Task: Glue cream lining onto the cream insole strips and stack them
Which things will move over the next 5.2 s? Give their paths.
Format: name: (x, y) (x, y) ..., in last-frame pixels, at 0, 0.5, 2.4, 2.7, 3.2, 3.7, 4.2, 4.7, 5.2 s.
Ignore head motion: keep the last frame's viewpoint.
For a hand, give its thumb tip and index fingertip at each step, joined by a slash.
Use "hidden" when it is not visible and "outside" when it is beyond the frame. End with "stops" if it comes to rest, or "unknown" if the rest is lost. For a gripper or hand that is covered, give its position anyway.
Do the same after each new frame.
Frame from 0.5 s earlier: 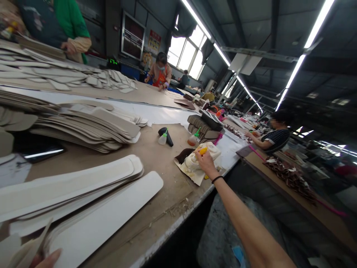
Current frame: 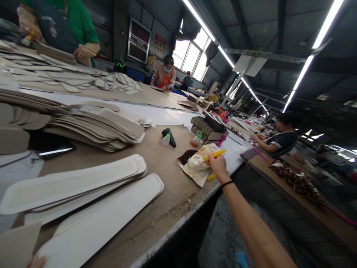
yellow glue brush: (214, 156) (200, 169) (145, 209) (105, 245) (140, 208) (60, 248) (74, 252) (92, 242) (138, 213)
cream insole strip: hidden (116, 218) (111, 222) (114, 219) (108, 220) (108, 214) stops
right hand: (207, 153)/(206, 158) (192, 164)/(193, 167) (138, 206)/(131, 204) (101, 238)/(91, 240) (130, 206)/(132, 206) outside outside outside (115, 202)/(135, 197)

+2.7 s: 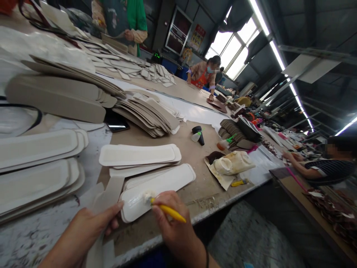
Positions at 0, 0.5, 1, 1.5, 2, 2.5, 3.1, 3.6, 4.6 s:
yellow glue brush: (165, 208) (188, 191) (147, 199) (154, 206) (161, 203) (192, 195) (151, 181) (150, 181) (147, 179)
bunch of cream lining strips: (106, 207) (94, 216) (103, 237) (105, 238) (110, 236) (83, 249) (96, 216) (99, 216) (107, 210)
cream insole strip: (158, 192) (156, 191) (164, 187) (164, 187) (164, 187) (164, 187) (164, 187) (164, 187) (160, 187)
thin cream lining strip: hidden hidden hidden hidden hidden (176, 194) (158, 202) (157, 198) (158, 193)
left hand: (126, 200)/(119, 215) (123, 196)/(118, 213) (141, 225)/(134, 248) (139, 225)/(138, 223) (146, 221)/(143, 218) (121, 231)/(112, 223) (122, 199)/(110, 227) (123, 195)/(114, 222) (134, 198)/(114, 225)
right hand: (161, 203)/(156, 202) (183, 187)/(180, 187) (118, 218)/(132, 218) (128, 219)/(139, 224) (140, 209)/(146, 219) (180, 181)/(185, 181) (142, 196)/(149, 200) (144, 196)/(155, 196) (146, 192)/(155, 187)

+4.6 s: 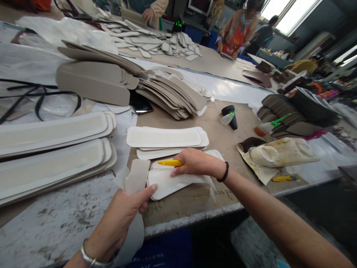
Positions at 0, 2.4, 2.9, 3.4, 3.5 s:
yellow glue brush: (172, 163) (226, 164) (229, 167) (241, 168) (245, 169)
bunch of cream lining strips: (136, 190) (134, 185) (130, 186) (125, 186) (122, 189)
cream insole strip: (186, 174) (180, 179) (175, 179) (179, 182) (181, 184)
thin cream lining strip: (184, 179) (179, 178) (175, 178) (179, 180) (181, 182)
thin cream lining strip: hidden (237, 198) (236, 201) (239, 205) (238, 205)
left hand: (159, 182)/(142, 204) (153, 185)/(144, 193) unknown
right hand: (171, 176)/(180, 172) (217, 168)/(219, 174) (219, 169)/(219, 167) (226, 173)/(227, 174) (229, 173)/(229, 173)

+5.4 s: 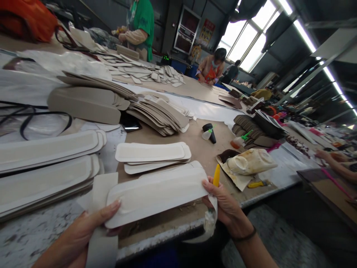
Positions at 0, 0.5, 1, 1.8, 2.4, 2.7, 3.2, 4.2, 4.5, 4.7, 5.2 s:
yellow glue brush: (216, 181) (208, 152) (225, 161) (175, 185) (182, 191) (172, 186) (164, 192) (198, 198) (175, 211) (163, 209) (174, 199)
bunch of cream lining strips: (103, 208) (100, 182) (109, 198) (94, 217) (78, 232) (95, 221) (102, 213) (107, 208) (108, 209) (107, 211) (105, 213)
cream insole strip: (158, 195) (155, 165) (157, 156) stops
cream insole strip: hidden (160, 190) (161, 189) (161, 193) (161, 193) (160, 192) (161, 192) (161, 196) (162, 197) (163, 194) (164, 194)
thin cream lining strip: (158, 195) (155, 165) (157, 156) stops
thin cream lining strip: (209, 222) (196, 192) (215, 190) (177, 224) outside hidden hidden hidden hidden hidden hidden
left hand: (125, 206)/(129, 202) (128, 169)/(117, 181) (132, 195)/(124, 200) (122, 195)/(113, 216) (107, 224)/(108, 227) (127, 199)/(113, 220) (128, 200)/(112, 225) (128, 207)/(120, 231) (128, 207)/(121, 231) (129, 207)/(119, 231) (129, 206)/(121, 228)
right hand: (203, 182)/(207, 185) (196, 153)/(197, 158) (213, 160)/(214, 164) (160, 191)/(164, 202) (178, 175)/(174, 193) (187, 169)/(172, 180) (161, 184)/(160, 191) (190, 191)/(187, 189) (169, 206)/(165, 203) (160, 205)/(157, 210) (166, 195)/(164, 201)

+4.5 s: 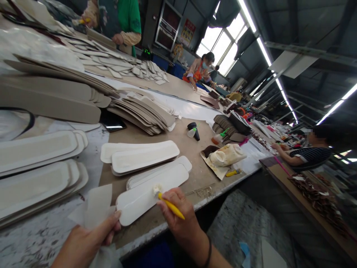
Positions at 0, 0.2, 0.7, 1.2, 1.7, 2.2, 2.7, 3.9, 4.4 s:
yellow glue brush: (169, 204) (158, 204) (167, 193) (188, 180) (173, 206) (187, 192) (189, 202) (150, 184) (146, 182)
bunch of cream lining strips: (98, 214) (97, 216) (95, 219) (96, 219) (98, 215) (100, 216) (85, 231) (90, 227) (96, 217)
thin cream lining strip: hidden hidden hidden hidden hidden hidden hidden (166, 206) (162, 198)
left hand: (120, 208)/(113, 234) (122, 208)/(113, 234) (122, 207)/(115, 230) (121, 208)/(113, 231) (123, 209)/(114, 232) (123, 208)/(117, 230) (113, 209)/(110, 224) (122, 212)/(117, 225) (127, 203)/(119, 211)
right hand: (163, 200)/(159, 199) (155, 200)/(152, 206) (160, 191)/(158, 197) (184, 175)/(181, 178) (166, 203)/(161, 205) (178, 189)/(176, 185) (175, 198)/(169, 204) (145, 199)/(155, 199) (144, 194)/(154, 194)

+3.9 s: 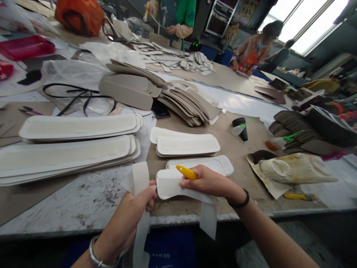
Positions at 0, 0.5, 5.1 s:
yellow glue brush: (187, 173) (183, 170) (302, 166)
bunch of cream lining strips: (139, 190) (144, 184) hidden
cream insole strip: (189, 181) (189, 178) (185, 143)
thin cream lining strip: (201, 201) (197, 190) (185, 143)
left hand: (161, 188)/(157, 198) (166, 182)/(159, 187) unknown
right hand: (181, 185)/(190, 189) (180, 180)/(189, 184) (286, 162)/(287, 166)

